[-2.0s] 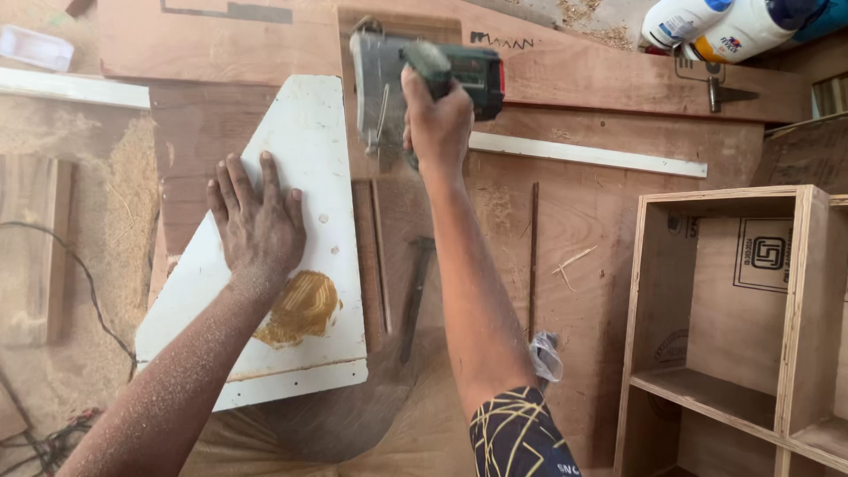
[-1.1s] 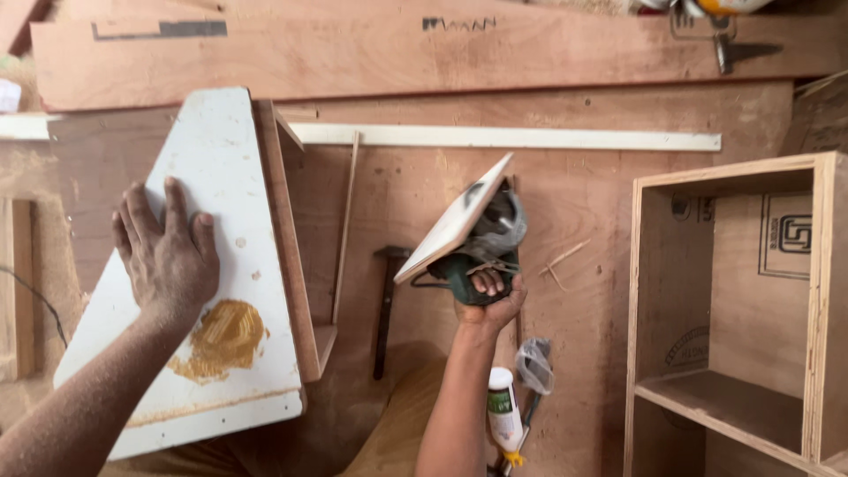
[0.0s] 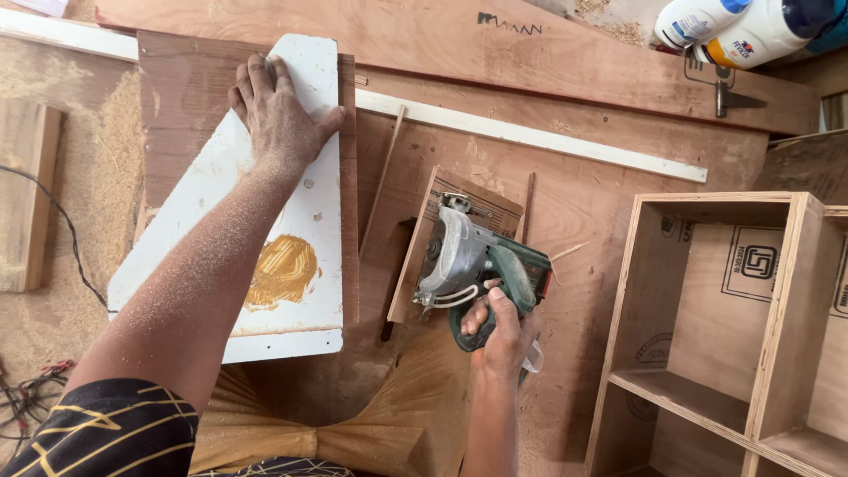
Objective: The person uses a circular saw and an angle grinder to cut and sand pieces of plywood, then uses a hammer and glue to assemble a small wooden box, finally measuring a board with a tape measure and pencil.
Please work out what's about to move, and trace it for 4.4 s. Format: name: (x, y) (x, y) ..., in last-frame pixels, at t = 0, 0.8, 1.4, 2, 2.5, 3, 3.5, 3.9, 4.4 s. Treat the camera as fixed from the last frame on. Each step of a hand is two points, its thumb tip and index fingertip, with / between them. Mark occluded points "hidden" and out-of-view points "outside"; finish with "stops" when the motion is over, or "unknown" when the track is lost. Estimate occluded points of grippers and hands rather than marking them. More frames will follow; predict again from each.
green circular saw with board base: (466, 260) (379, 284) (302, 262) (330, 138) (390, 21) (461, 133) (487, 167) (507, 239) (401, 260)
white angled board with yellow stain: (265, 225) (265, 222) (264, 225) (262, 224) (259, 217) (237, 221) (232, 216) (225, 228) (215, 261)
left hand: (341, 116)/(268, 56) (338, 99)/(275, 55) (300, 81)/(276, 56) (301, 83)/(275, 54) (302, 82)/(275, 53) (278, 78)/(251, 53) (275, 76)/(246, 51) (265, 105)/(240, 67) (195, 395)/(223, 348)
right hand: (497, 291)/(492, 285) (452, 342)/(461, 324) (411, 356)/(416, 350) (406, 231)/(406, 237) (398, 28)/(400, 50) (458, 200)/(454, 203) (514, 238)/(498, 230) (515, 274)/(509, 262) (446, 317)/(435, 315)

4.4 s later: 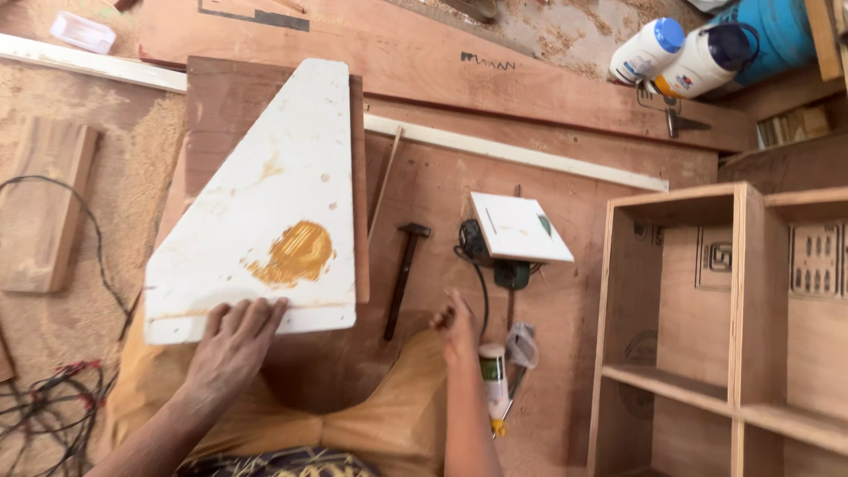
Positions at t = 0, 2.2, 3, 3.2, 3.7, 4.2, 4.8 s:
small open plywood box: (238, 126) (231, 158) (104, 139) outside outside (65, 136) (156, 152)
orange angle grinder: hidden outside outside (71, 268) (192, 201) (171, 115) (164, 146)
left hand: (249, 339)/(275, 297) outside outside/(6, 331) (70, 357)/(84, 304) (196, 335)/(201, 291) (225, 279)/(240, 227) (275, 294)/(280, 277)
right hand: (456, 292)/(446, 293) (299, 241)/(314, 223) (212, 242)/(228, 211) (71, 277)/(94, 244) (225, 194)/(238, 187) (188, 155)/(222, 112) (183, 189)/(222, 134)

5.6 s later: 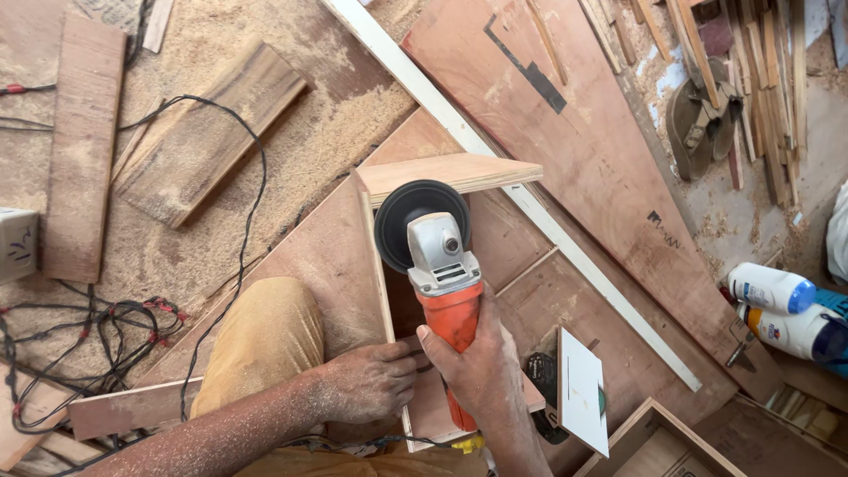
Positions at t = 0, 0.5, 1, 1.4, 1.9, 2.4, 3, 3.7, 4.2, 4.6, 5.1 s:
orange angle grinder: (447, 294) (490, 283) (564, 273) (472, 280) (445, 284) (456, 286) (489, 277) (444, 287) (578, 267) (425, 281) (577, 253)
right hand: (425, 334)/(475, 281) (463, 317)/(503, 284) (533, 291)/(569, 267) (449, 317)/(497, 274) (429, 323)/(480, 270) (435, 324)/(483, 276) (459, 310)/(500, 271) (423, 326)/(473, 272) (539, 291)/(568, 273) (414, 323)/(464, 263) (533, 281)/(560, 265)

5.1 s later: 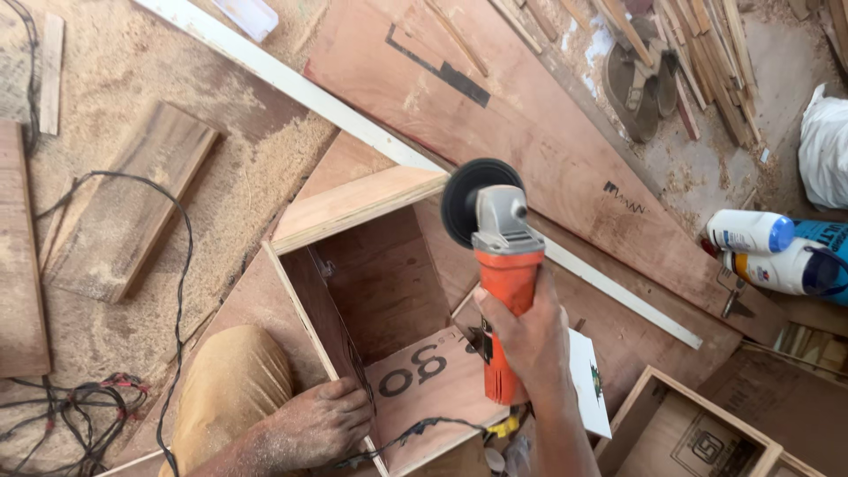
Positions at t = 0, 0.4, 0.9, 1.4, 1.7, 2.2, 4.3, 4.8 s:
small open plywood box: (382, 307) (386, 312) (381, 304) (405, 260) (405, 260) (405, 260) (405, 260) (314, 307)
orange angle grinder: (507, 265) (359, 331) (562, 293) (539, 471) outside outside outside outside
left hand: (356, 439)/(357, 426) (355, 443)/(358, 426) (358, 432)/(363, 415) outside outside outside outside outside
right hand: (473, 298)/(502, 275) (360, 370)/(404, 296) (532, 311)/(558, 284) outside/(534, 450) outside outside unknown

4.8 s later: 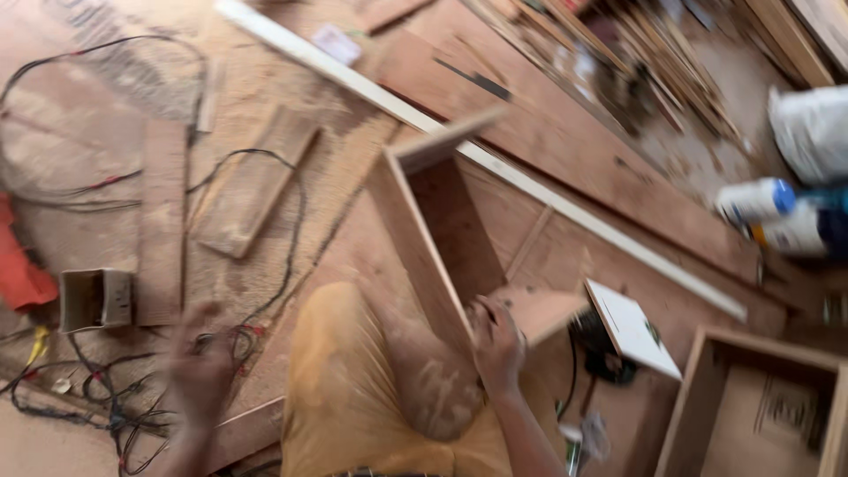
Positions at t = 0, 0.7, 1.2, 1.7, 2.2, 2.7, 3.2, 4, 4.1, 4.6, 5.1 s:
small open plywood box: (457, 245) (517, 282) (522, 284) (531, 294) (521, 285) (516, 283) (502, 289) (484, 300) stops
left hand: (224, 319)/(212, 306) (487, 410)/(513, 365) (460, 390)/(500, 383) (481, 414)/(510, 390) (532, 401)/(529, 362) (512, 395)/(523, 366) (478, 413)/(501, 376) (461, 431)/(483, 393) (459, 433)/(483, 392) (444, 447)/(481, 400) (444, 444)/(481, 399)
right hand: (482, 310)/(483, 301) (547, 424)/(528, 429) (551, 426)/(535, 433) (551, 429)/(534, 432) (535, 429)/(531, 436) (527, 430)/(525, 432) (524, 436)/(525, 434) (530, 430)/(516, 428) stops

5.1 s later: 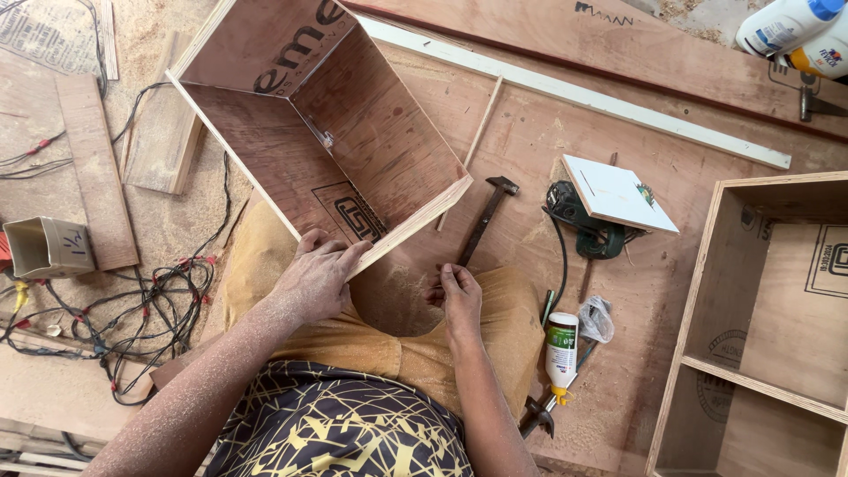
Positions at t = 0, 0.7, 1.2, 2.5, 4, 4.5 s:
small open plywood box: (318, 135) (319, 135) (316, 124) (339, 117) (364, 100) (358, 101)
left hand: (336, 290)/(366, 239) (329, 285)/(366, 239) (339, 280)/(368, 231) (339, 246)/(328, 219) (276, 232)/(221, 154) (275, 234)/(213, 149)
right hand: (447, 265)/(437, 269) (446, 266)/(435, 270) (427, 269)/(425, 280) (483, 188)/(453, 179) (386, 283)/(397, 269) (382, 286)/(393, 270)

